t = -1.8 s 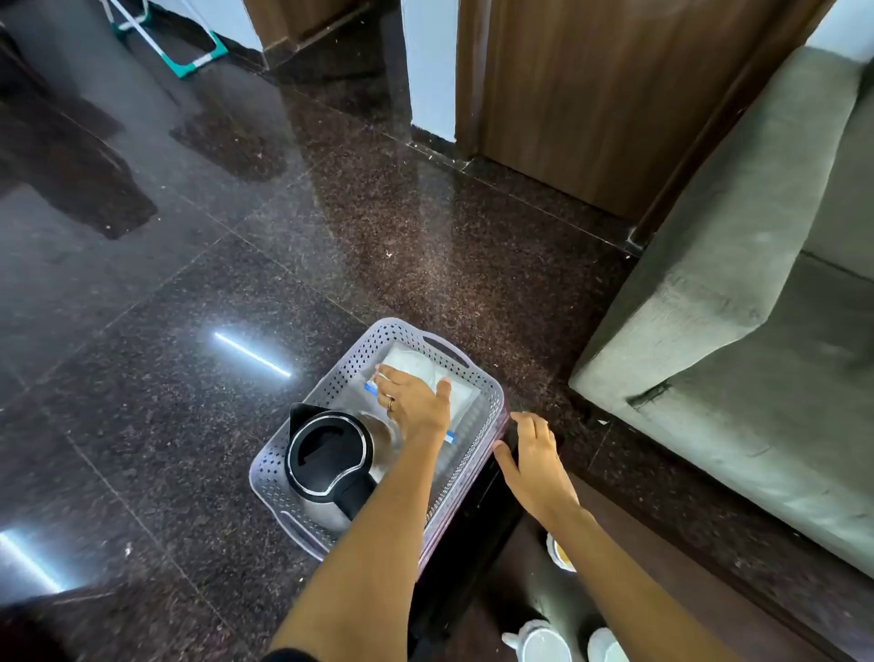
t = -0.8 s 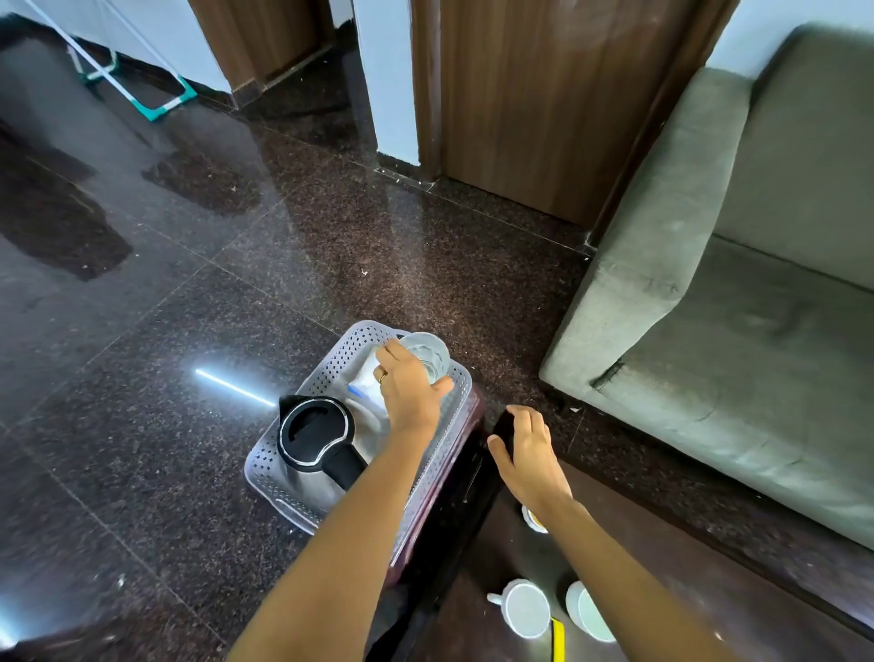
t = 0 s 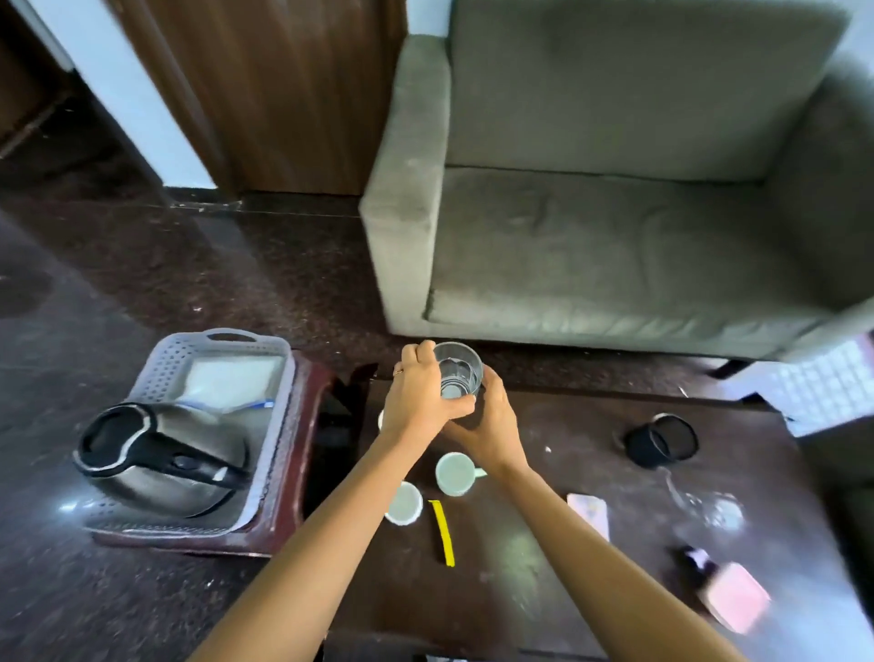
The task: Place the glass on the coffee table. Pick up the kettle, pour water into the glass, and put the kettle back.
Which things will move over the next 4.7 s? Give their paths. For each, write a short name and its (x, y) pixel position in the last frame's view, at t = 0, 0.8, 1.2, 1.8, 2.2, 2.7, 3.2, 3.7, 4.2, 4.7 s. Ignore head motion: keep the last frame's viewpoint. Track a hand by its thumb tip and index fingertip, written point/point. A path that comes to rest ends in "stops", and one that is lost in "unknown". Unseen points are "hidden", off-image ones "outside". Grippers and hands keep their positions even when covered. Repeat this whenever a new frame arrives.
clear drinking glass: (456, 373) (553, 429) (556, 435) (555, 439) stops
steel electric kettle: (161, 459) (161, 459) (161, 459) (161, 459) (161, 459) (161, 459) (185, 442) (191, 439) (234, 377) (410, 390)
left hand: (472, 400)/(433, 345) (540, 436)/(519, 400) (527, 435)/(514, 409) (523, 439)/(510, 412) (498, 435)/(482, 408) (322, 484)/(303, 464) (211, 514)/(193, 500) (201, 521)/(180, 507) (230, 521)/(209, 503) (388, 517)/(362, 488)
right hand: (437, 423)/(471, 370) (527, 448)/(565, 422) (534, 454)/(569, 429) (534, 466)/(569, 432) (518, 457)/(559, 409) (345, 436)/(347, 413) (178, 458)/(191, 460) (179, 424)/(199, 471) (258, 369)/(241, 424) (488, 415)/(463, 464)

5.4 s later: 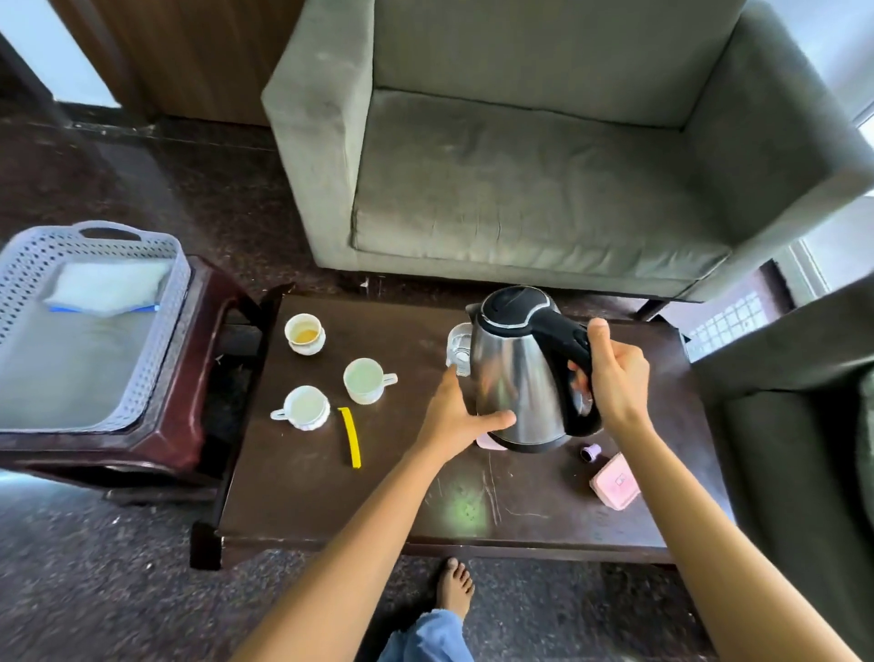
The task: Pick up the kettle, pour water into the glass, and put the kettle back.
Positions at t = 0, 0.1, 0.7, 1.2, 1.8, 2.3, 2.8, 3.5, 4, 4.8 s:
steel electric kettle: (526, 370) (531, 374) (551, 394) (553, 394) (553, 386) (556, 381) (557, 378) (561, 379) stops
left hand: (511, 417)/(468, 369) (520, 413)/(483, 368) (543, 407)/(512, 391) (541, 403)/(517, 386) (534, 391)/(518, 388) (529, 378)/(515, 387) (534, 370)/(520, 387) (539, 374)/(520, 394) (542, 370)/(523, 391) (542, 378)/(523, 394)
right hand: (599, 318)/(574, 373) (600, 318)/(578, 372) (581, 303)/(578, 358) (567, 294)/(568, 346) (544, 278)/(553, 327) (530, 268)/(546, 316) (528, 265)/(545, 314) (533, 264)/(552, 312) (535, 259)/(554, 308) (537, 265)/(555, 316)

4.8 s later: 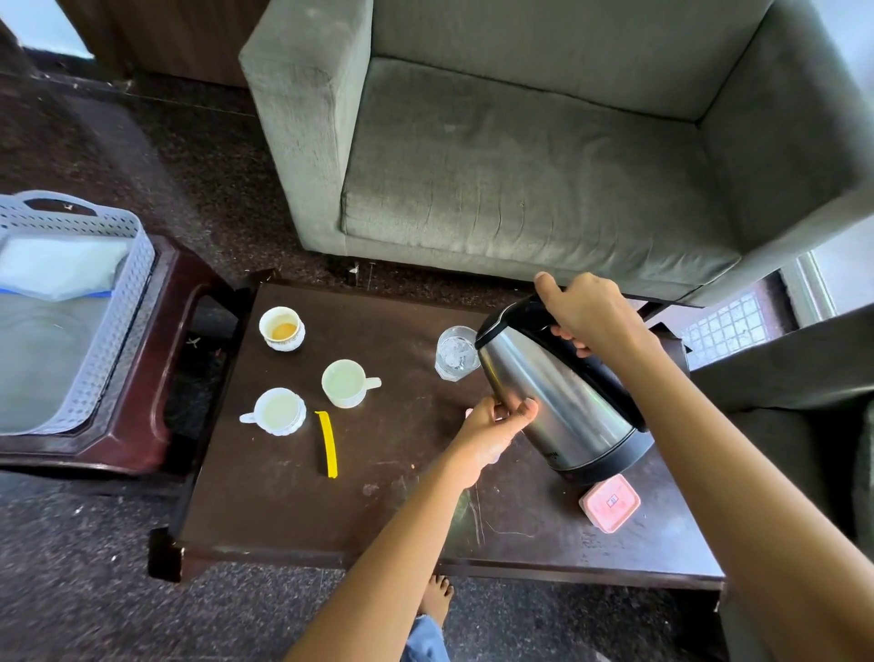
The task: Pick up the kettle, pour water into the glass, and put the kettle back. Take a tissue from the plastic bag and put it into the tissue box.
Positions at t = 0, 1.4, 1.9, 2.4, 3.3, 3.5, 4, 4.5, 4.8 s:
steel electric kettle: (560, 390) (462, 361) (180, 303) outside outside stops
left hand: (538, 400)/(516, 416) (372, 388)/(365, 380) (110, 434)/(121, 419) outside outside outside outside (87, 364)/(89, 354) (112, 326)/(121, 319)
right hand: (542, 275)/(559, 333) (589, 329)/(532, 388) (319, 256)/(291, 335) outside outside/(0, 342) outside outside/(0, 326) (124, 298)/(119, 280) (97, 279)/(103, 258)

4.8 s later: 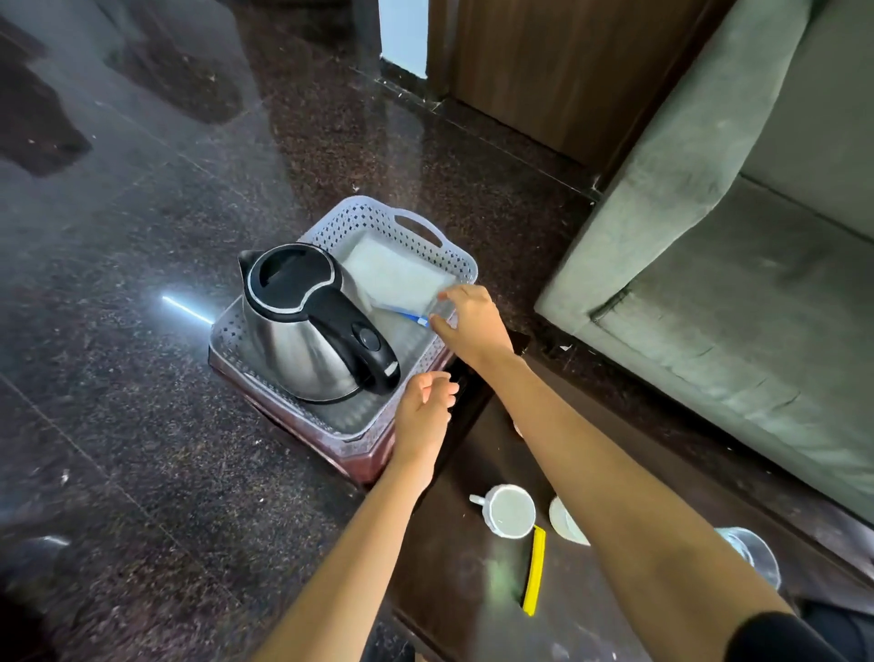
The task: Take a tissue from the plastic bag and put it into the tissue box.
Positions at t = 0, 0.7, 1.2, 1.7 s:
clear zip bag with blue seal: (397, 278) (388, 279) (384, 256) (532, 330)
white folded tissues: (399, 273) (391, 273) (387, 244) (542, 316)
left hand: (444, 379)/(452, 375) (431, 350)/(441, 347) (443, 360)/(450, 358) (499, 370)/(503, 370)
right hand: (435, 318)/(442, 297) (428, 321)/(426, 301) (436, 271)/(434, 280) (564, 384)/(560, 384)

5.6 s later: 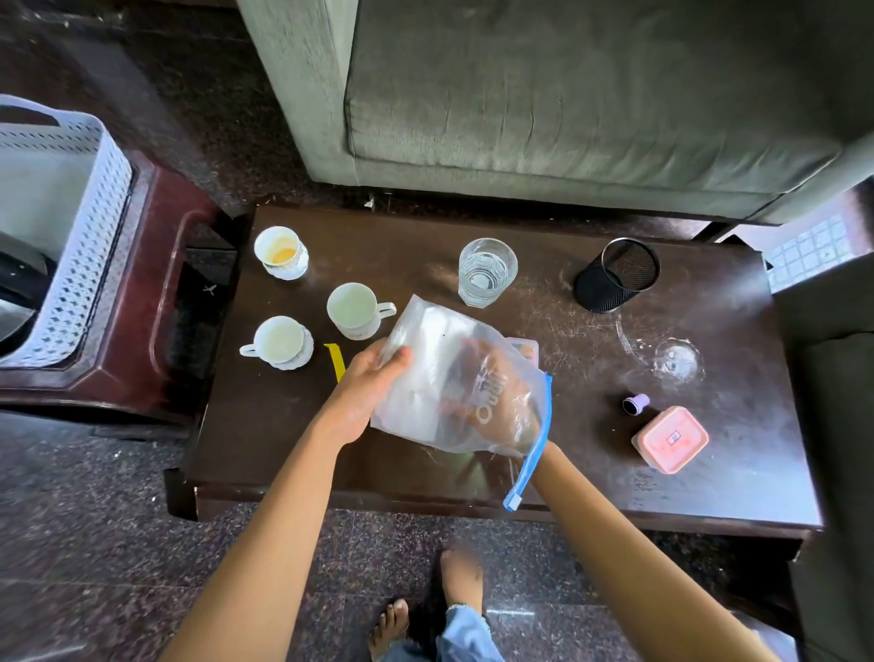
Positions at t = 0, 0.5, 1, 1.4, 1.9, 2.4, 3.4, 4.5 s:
clear zip bag with blue seal: (459, 385) (461, 390) (460, 394) (440, 393) (383, 373) stops
white folded tissues: hidden hidden hidden (599, 363) (506, 351) (471, 351) stops
left hand: (409, 344)/(416, 338) (404, 351)/(414, 350) (383, 358)/(402, 363) (373, 381)/(376, 382) (417, 350)/(379, 322) (452, 336)/(468, 334) (455, 329)/(477, 333) (439, 341)/(451, 337)

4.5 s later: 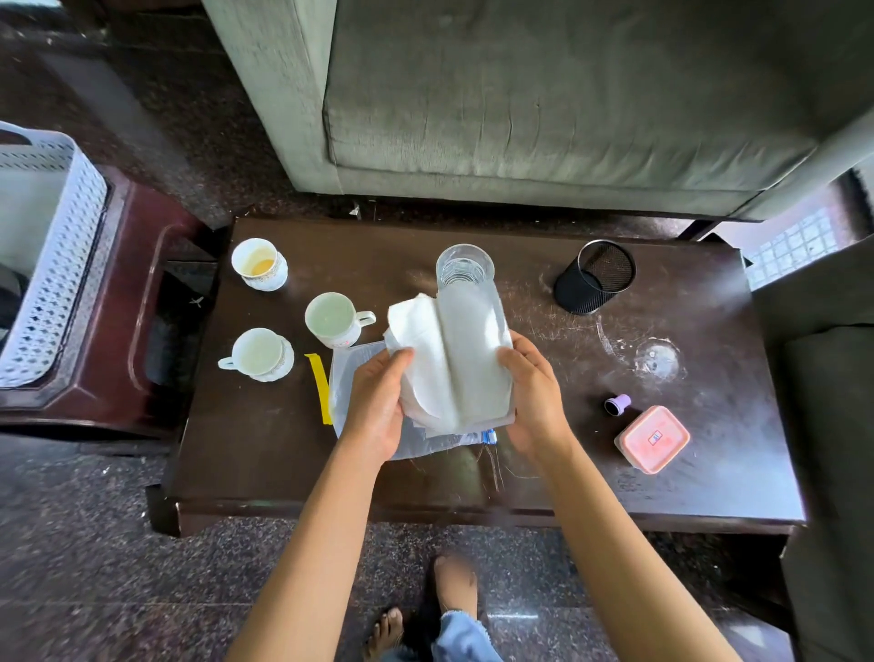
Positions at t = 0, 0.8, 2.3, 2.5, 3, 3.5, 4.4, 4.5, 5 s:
left hand: (413, 349)/(424, 345) (434, 343)/(442, 348) (403, 349)/(414, 351) (414, 354)/(420, 357) (427, 348)/(445, 362) (434, 350)/(449, 364) (400, 345)/(411, 344) (403, 348)/(415, 346) (431, 351)/(443, 350)
right hand: (497, 353)/(483, 341) (480, 353)/(463, 346) (491, 359)/(498, 376) (487, 360)/(506, 344) (433, 370)/(452, 352) (445, 369)/(458, 355) (513, 329)/(478, 358) (478, 351)/(491, 357) (432, 371)/(453, 350)

